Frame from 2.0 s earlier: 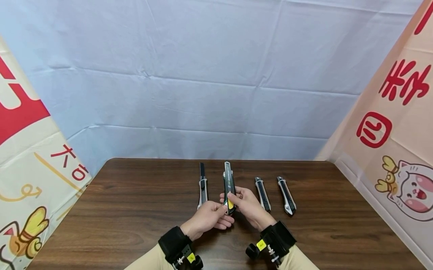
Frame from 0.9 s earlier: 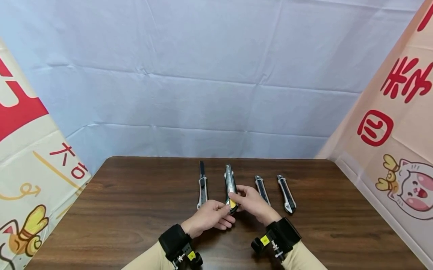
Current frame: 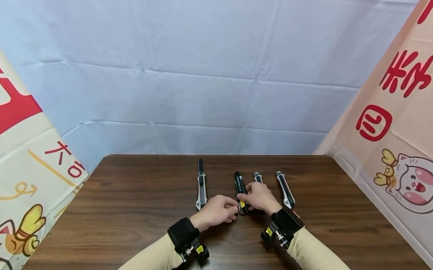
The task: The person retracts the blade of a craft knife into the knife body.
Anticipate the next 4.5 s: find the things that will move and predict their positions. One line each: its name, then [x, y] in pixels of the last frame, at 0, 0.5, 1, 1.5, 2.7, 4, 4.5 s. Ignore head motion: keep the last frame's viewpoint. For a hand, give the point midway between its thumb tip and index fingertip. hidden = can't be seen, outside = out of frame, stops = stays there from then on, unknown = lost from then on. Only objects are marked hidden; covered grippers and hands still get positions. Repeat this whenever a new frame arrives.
left hand: [243, 207] [244, 208] [242, 206] [231, 202] [204, 195] [204, 194] [210, 195]
right hand: [245, 195] [248, 194] [249, 193] [247, 185] [209, 188] [210, 184] [214, 181]

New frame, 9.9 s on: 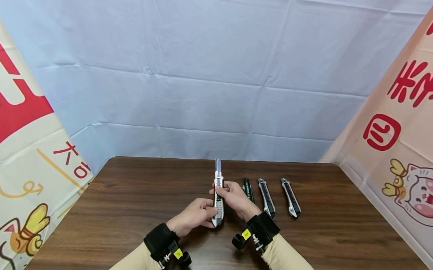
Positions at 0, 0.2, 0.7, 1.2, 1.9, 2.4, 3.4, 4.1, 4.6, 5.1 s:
silver craft knife with black grip: [219, 199] [219, 196] [218, 193] [218, 194] [218, 194] [219, 192] [219, 191] [219, 191] [220, 190] [222, 187]

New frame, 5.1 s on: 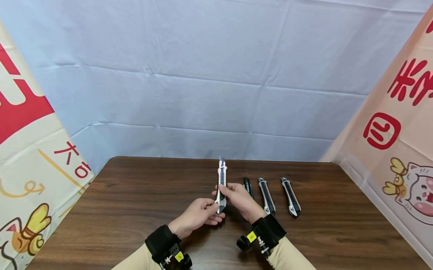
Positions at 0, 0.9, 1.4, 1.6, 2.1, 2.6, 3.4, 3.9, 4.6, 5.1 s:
silver craft knife with black grip: [222, 187] [220, 187] [219, 188] [220, 187] [219, 188] [219, 186] [219, 187] [219, 189] [222, 195] [223, 197]
right hand: [222, 186] [221, 188] [221, 188] [221, 189] [220, 191] [221, 188] [221, 190] [221, 193] [226, 197] [227, 197]

